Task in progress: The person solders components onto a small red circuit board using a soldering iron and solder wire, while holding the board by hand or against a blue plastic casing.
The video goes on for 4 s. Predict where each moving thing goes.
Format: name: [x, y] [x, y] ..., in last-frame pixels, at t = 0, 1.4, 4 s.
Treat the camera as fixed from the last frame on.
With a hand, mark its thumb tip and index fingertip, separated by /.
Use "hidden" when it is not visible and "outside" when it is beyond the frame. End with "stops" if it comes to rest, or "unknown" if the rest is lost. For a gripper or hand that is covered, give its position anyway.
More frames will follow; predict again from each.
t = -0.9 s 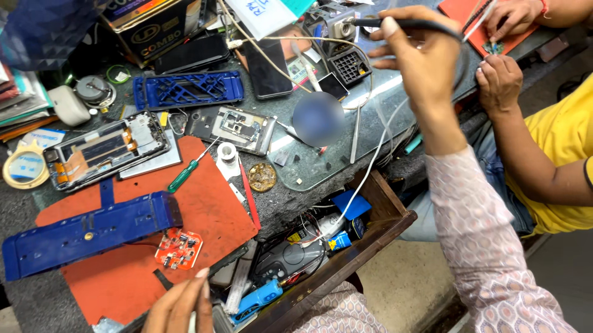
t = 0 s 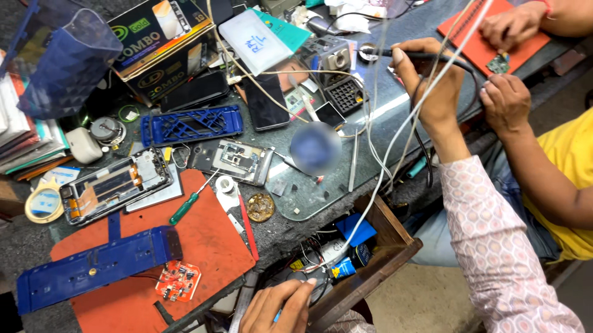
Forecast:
black soldering iron: [385, 53] [339, 61] [339, 61]
white cable: [393, 143] [400, 144] [347, 209]
left hand: [303, 297]/[310, 278] [245, 322]/[242, 307] outside
right hand: [398, 53]/[400, 50] [439, 134]/[410, 130] [380, 256]/[350, 216]

